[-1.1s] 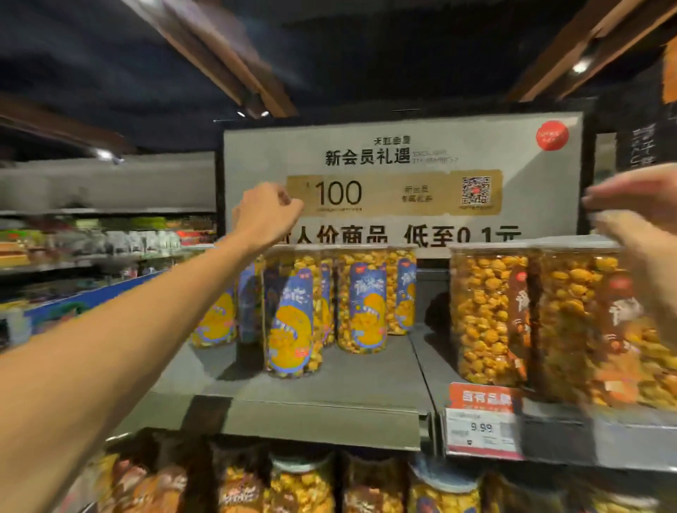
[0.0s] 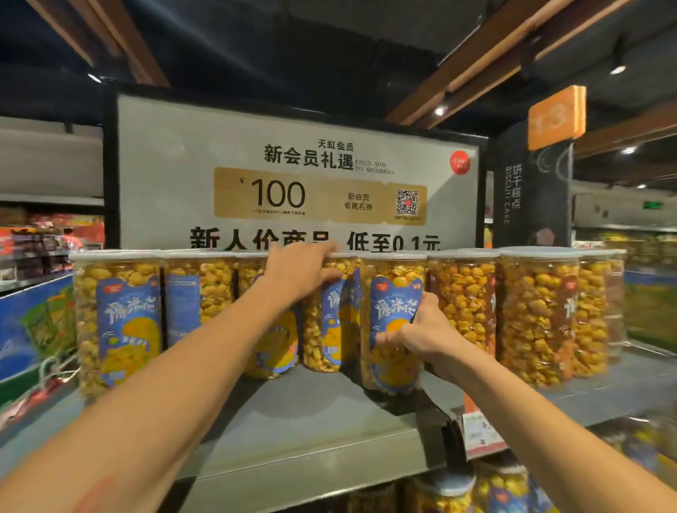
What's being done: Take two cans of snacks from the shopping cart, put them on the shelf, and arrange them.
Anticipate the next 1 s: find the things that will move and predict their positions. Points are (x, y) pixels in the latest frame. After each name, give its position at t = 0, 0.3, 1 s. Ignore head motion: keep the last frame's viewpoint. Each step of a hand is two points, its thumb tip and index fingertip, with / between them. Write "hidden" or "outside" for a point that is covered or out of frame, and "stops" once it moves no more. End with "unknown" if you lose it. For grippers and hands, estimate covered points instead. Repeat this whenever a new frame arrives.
popcorn can with blue and yellow label: (392, 323) (386, 314) (373, 306)
left hand: (344, 271)/(334, 245) (332, 255)/(327, 245) (316, 262)/(276, 212)
right hand: (372, 341)/(403, 306) (363, 326)/(398, 297) (361, 324)/(394, 307)

